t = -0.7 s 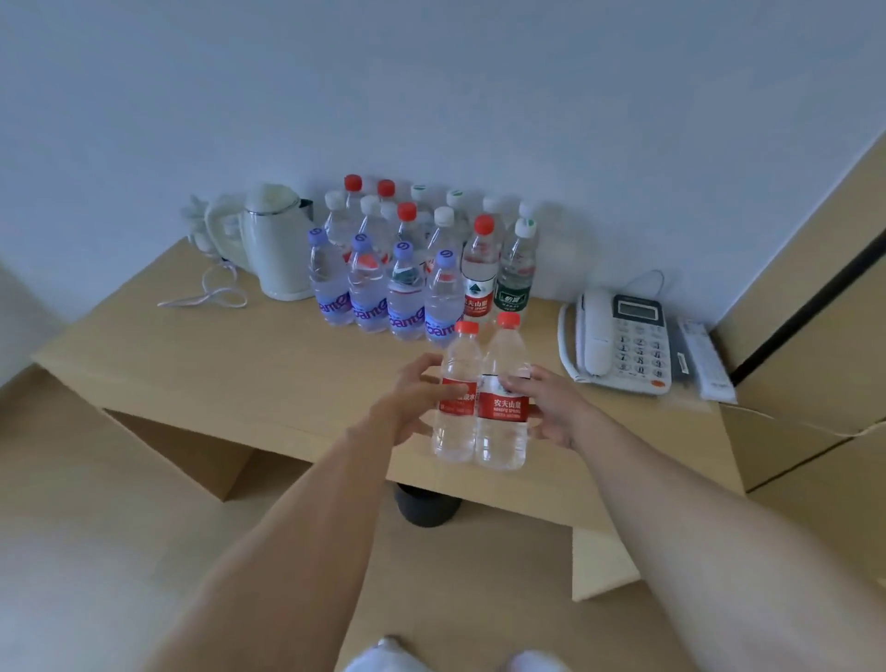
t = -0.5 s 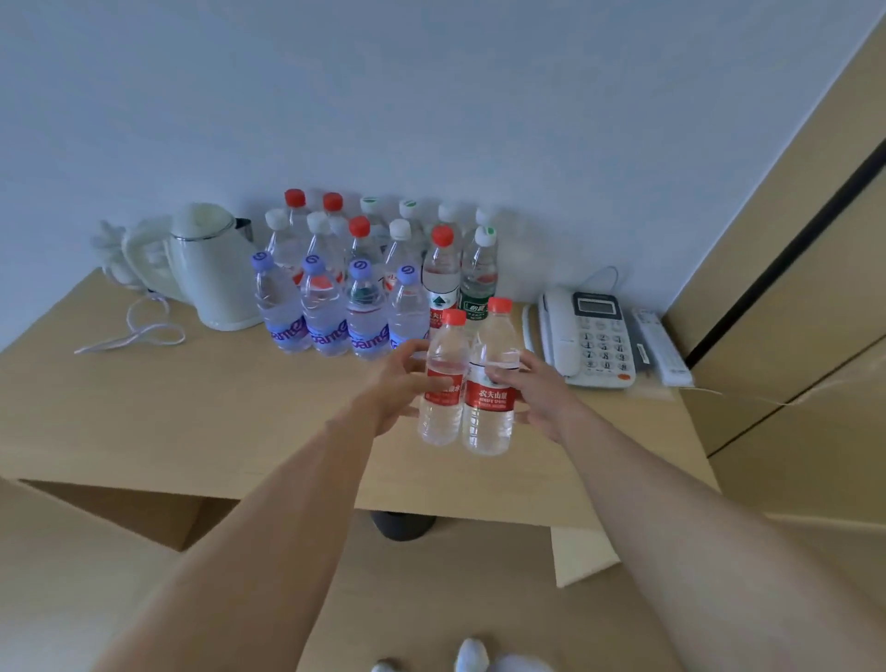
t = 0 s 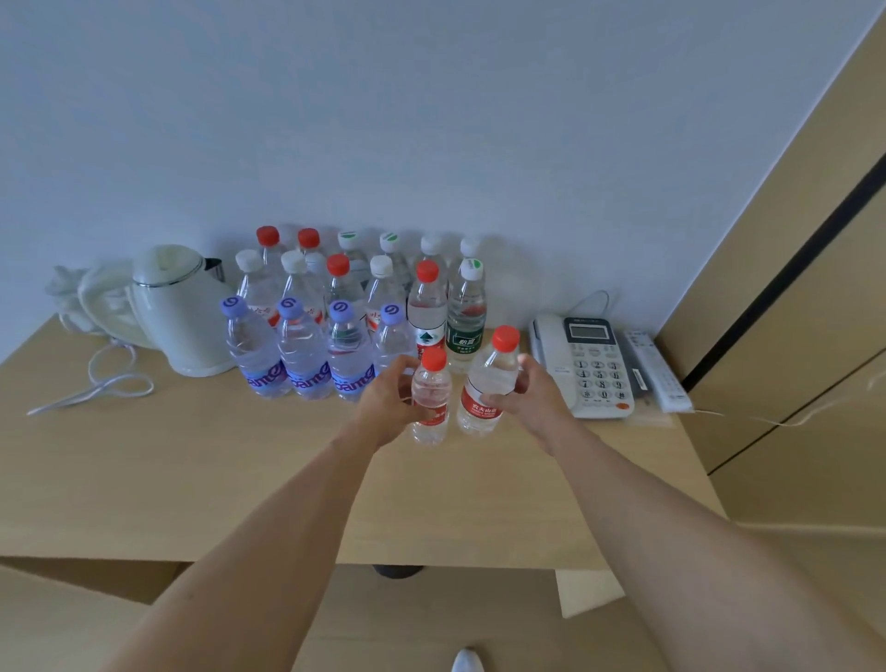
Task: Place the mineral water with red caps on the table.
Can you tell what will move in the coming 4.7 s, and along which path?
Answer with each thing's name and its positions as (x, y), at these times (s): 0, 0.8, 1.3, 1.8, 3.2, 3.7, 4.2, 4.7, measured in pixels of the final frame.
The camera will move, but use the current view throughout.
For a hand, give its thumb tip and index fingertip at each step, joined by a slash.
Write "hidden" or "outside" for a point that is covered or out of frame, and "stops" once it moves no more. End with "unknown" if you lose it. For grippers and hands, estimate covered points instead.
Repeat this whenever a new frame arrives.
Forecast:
small red-capped water bottle: (432, 396) (436, 391) (439, 376) (437, 362) stops
larger red-capped water bottle with red and white label: (489, 384) (487, 387) (488, 386) (485, 367) (479, 357) stops
left hand: (436, 418)/(424, 377) (439, 363)/(436, 333) (446, 339)/(447, 321) (441, 327)/(441, 310) (437, 325)/(440, 310) (437, 319)/(433, 311) (438, 321)/(432, 308) (405, 288)/(395, 287)
right hand: (481, 405)/(500, 368) (486, 390)/(495, 343) (489, 377)/(495, 337) (483, 356)/(493, 330) (477, 344)/(489, 320) (479, 335)/(489, 319) (478, 335)/(488, 317) (486, 320)/(499, 297)

